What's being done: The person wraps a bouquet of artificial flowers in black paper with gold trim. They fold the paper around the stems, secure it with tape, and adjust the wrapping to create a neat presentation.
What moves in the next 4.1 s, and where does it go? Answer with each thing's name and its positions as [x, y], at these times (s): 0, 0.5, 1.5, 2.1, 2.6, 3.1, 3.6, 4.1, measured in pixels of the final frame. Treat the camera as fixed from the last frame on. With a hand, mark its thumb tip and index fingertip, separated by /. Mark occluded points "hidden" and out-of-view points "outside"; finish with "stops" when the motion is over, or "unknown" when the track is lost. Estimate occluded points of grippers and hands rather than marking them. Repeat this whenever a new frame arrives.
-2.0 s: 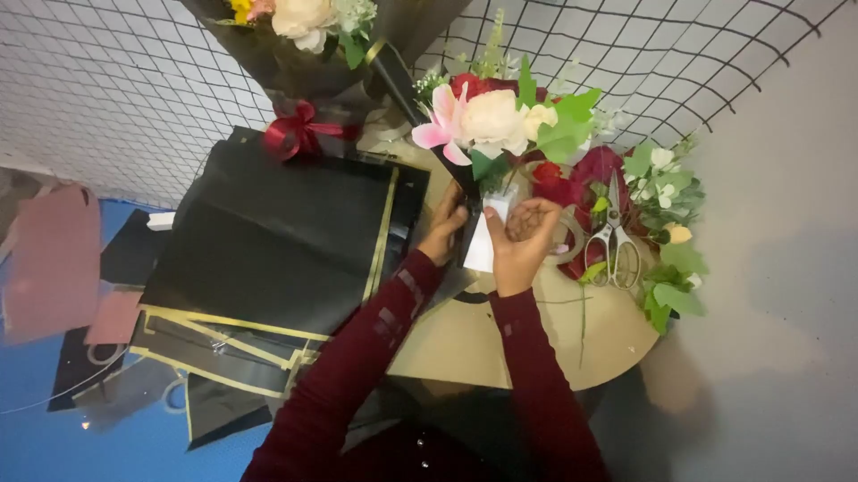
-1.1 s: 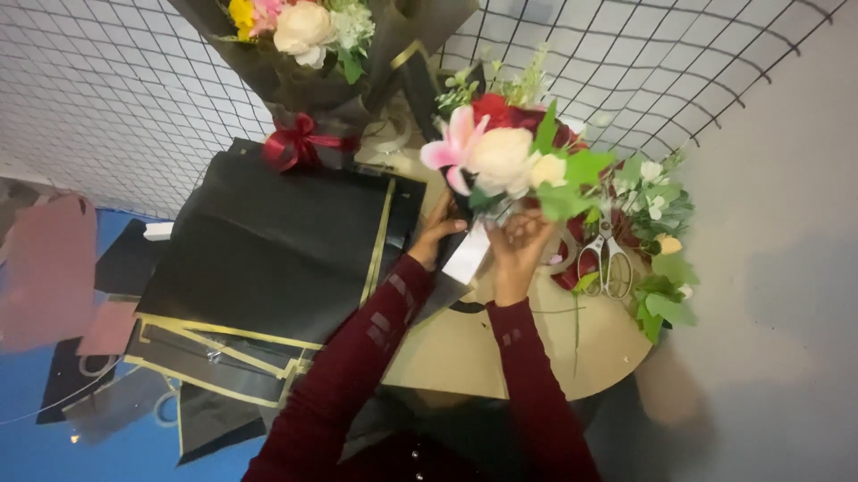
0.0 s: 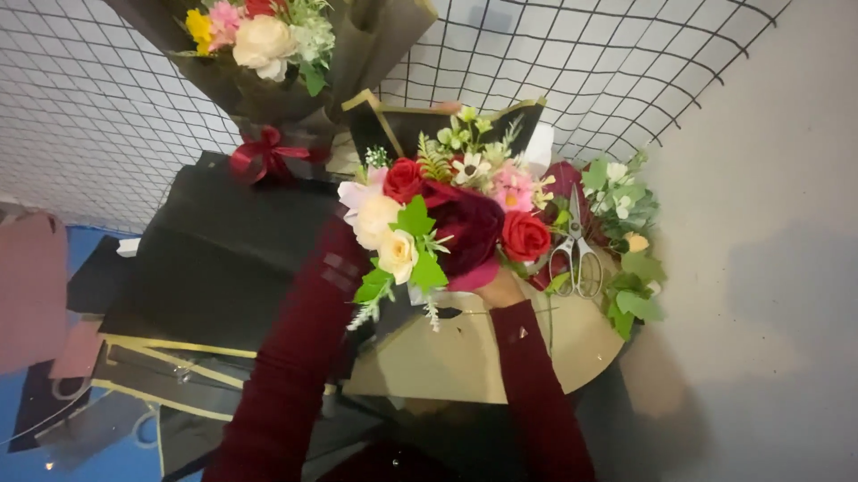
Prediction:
artificial flower bouquet on white foam block: [446, 221] [440, 218] [469, 200] [444, 180] [455, 175] [434, 169] stops
left hand: [388, 146]/[425, 154] [392, 81]/[451, 104] [235, 15]/outside [455, 251]/[425, 221] [462, 235]/[430, 201] [399, 236]/[371, 193] [356, 274]/[318, 228] [253, 225]/[258, 204]
right hand: [446, 285]/[454, 254] [441, 293]/[445, 250] [461, 276]/[476, 219] [442, 226]/[480, 196] [457, 207]/[479, 204] [423, 222]/[421, 213] [366, 231]/[357, 219] [351, 244]/[372, 207]

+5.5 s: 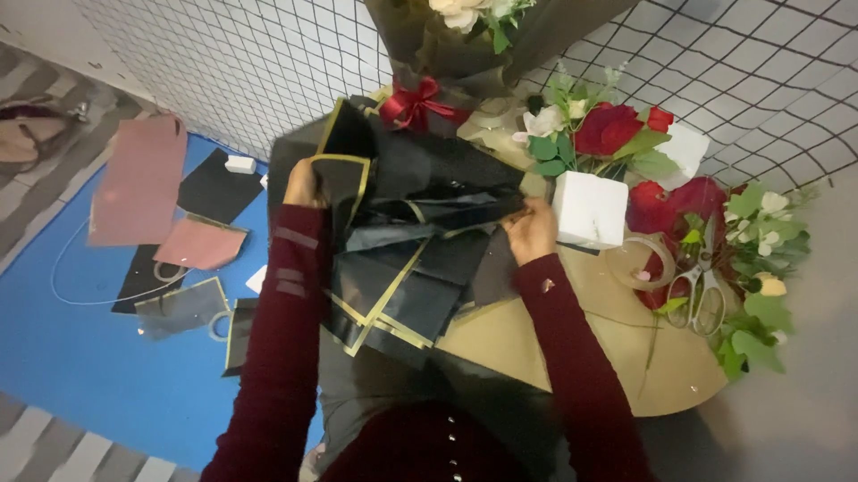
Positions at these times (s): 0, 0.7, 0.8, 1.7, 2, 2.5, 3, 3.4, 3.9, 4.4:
small creased black gold-trimmed paper sheet: [449, 214] [567, 247] [551, 247] [493, 208] [507, 214] [504, 222] [506, 201] [508, 213] [508, 213] [507, 225]
left hand: [324, 160]/[332, 159] [350, 156]/[352, 164] [409, 164]/[406, 160] [451, 155]/[462, 155] [456, 159]/[467, 164] [453, 170]/[461, 181] [442, 147]/[457, 157] [462, 168]/[470, 170] [458, 166]/[471, 168] [452, 179]/[462, 183]
right hand: [525, 198]/[533, 210] [614, 189]/[627, 187] [611, 194]/[624, 183] [523, 205]/[512, 195] [466, 194]/[471, 182] [465, 202]/[465, 206] [447, 251]/[458, 249] [473, 197]/[484, 200] [471, 190]/[466, 176] [471, 193]/[471, 198]

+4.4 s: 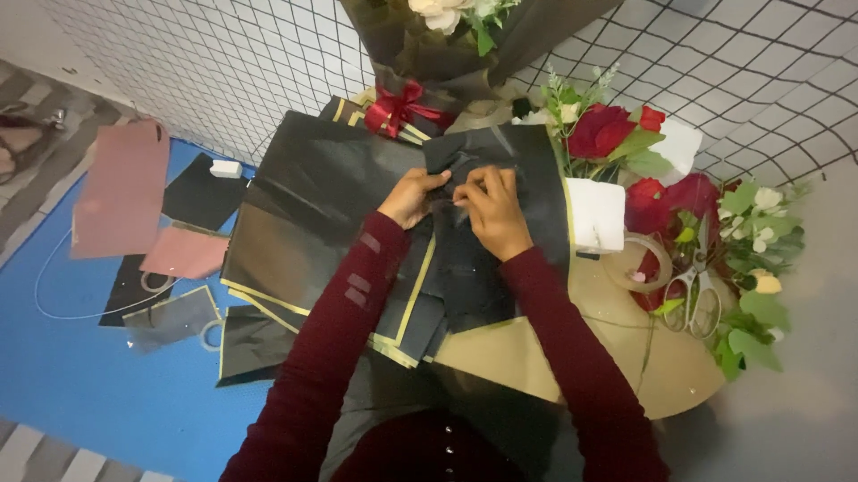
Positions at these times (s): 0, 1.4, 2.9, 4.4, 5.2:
small creased black gold-trimmed paper sheet: [499, 225] [486, 215] [469, 284] [499, 208] [506, 264]
left hand: [441, 179]/[451, 183] [449, 181]/[452, 165] [471, 194]/[473, 202] [439, 150]/[446, 146] [522, 199]/[537, 182]
right hand: [460, 195]/[461, 200] [682, 363]/[700, 362] [554, 202]/[569, 193] [610, 227]/[606, 218] [558, 222]/[558, 213]

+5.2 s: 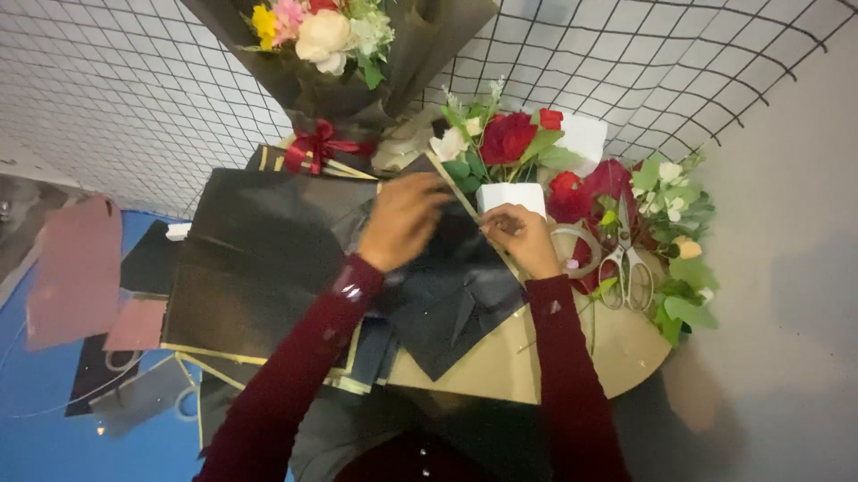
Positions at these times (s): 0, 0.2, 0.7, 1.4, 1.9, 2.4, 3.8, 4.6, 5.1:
small creased black gold-trimmed paper sheet: [442, 274] [450, 284] [455, 296] [457, 295] [457, 297] [460, 301] [460, 307] [464, 312] [462, 315]
left hand: [441, 211]/[450, 193] [477, 216]/[475, 211] [473, 225]/[471, 227] [469, 220]/[469, 224] [469, 225]/[473, 224] [473, 238]/[473, 213] [473, 241]/[470, 219] stops
right hand: [483, 227]/[481, 218] [487, 232]/[483, 220] [477, 231]/[479, 224] [475, 233]/[480, 214] [473, 234]/[482, 212] [477, 239]/[489, 212] [467, 246]/[491, 212] [475, 242]/[492, 214] [474, 246]/[490, 216]

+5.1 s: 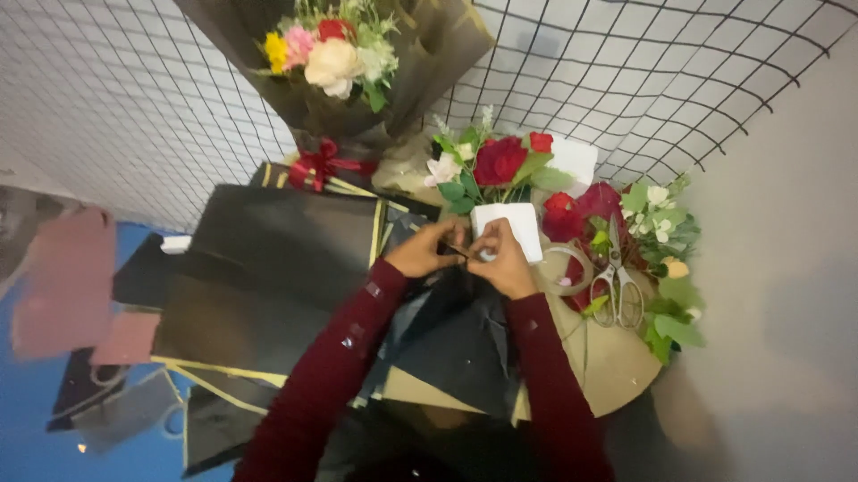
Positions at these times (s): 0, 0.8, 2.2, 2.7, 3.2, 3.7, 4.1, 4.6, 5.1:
small creased black gold-trimmed paper sheet: [456, 332] [458, 330] [458, 319] [460, 316] [464, 311] [465, 308] [464, 311] [464, 310] [475, 299]
left hand: [465, 260]/[462, 245] [466, 258]/[458, 244] [462, 256]/[454, 238] [460, 251]/[448, 236] [459, 249]/[447, 235] [459, 249]/[451, 234] stops
right hand: [468, 265]/[483, 236] [471, 263]/[484, 239] [462, 257]/[467, 247] [469, 245]/[467, 248] [467, 246]/[469, 246] [492, 238]/[484, 232] [476, 245]/[475, 242] [467, 247]/[470, 247] [465, 242]/[465, 243]

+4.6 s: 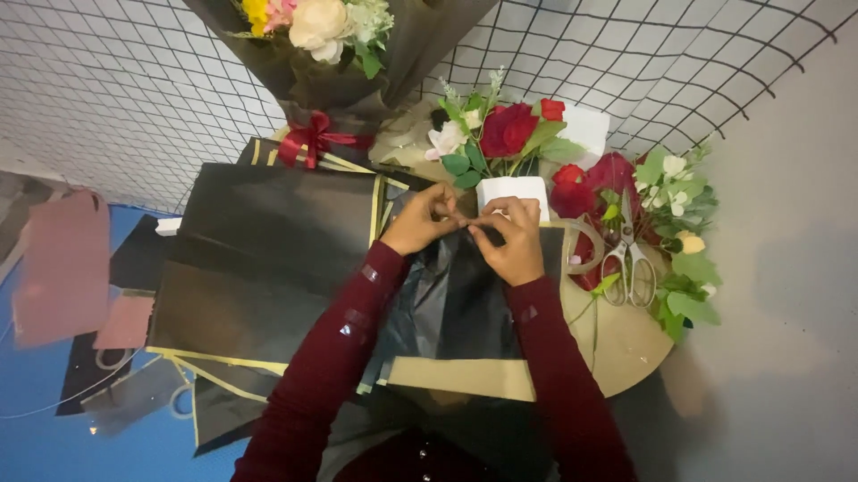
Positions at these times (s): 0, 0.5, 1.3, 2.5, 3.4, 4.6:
small creased black gold-trimmed paper sheet: [469, 292] [481, 280] [479, 283] [491, 281] [493, 281] [482, 291]
left hand: [463, 223]/[454, 210] [463, 221]/[452, 207] [467, 227]/[454, 212] [457, 222]/[447, 210] [457, 222]/[447, 212] [502, 202]/[504, 203]
right hand: [472, 226]/[476, 226] [470, 220]/[470, 221] [499, 203]/[498, 214] [673, 323]/[678, 317] [582, 215]/[579, 207] [520, 233]/[524, 231]

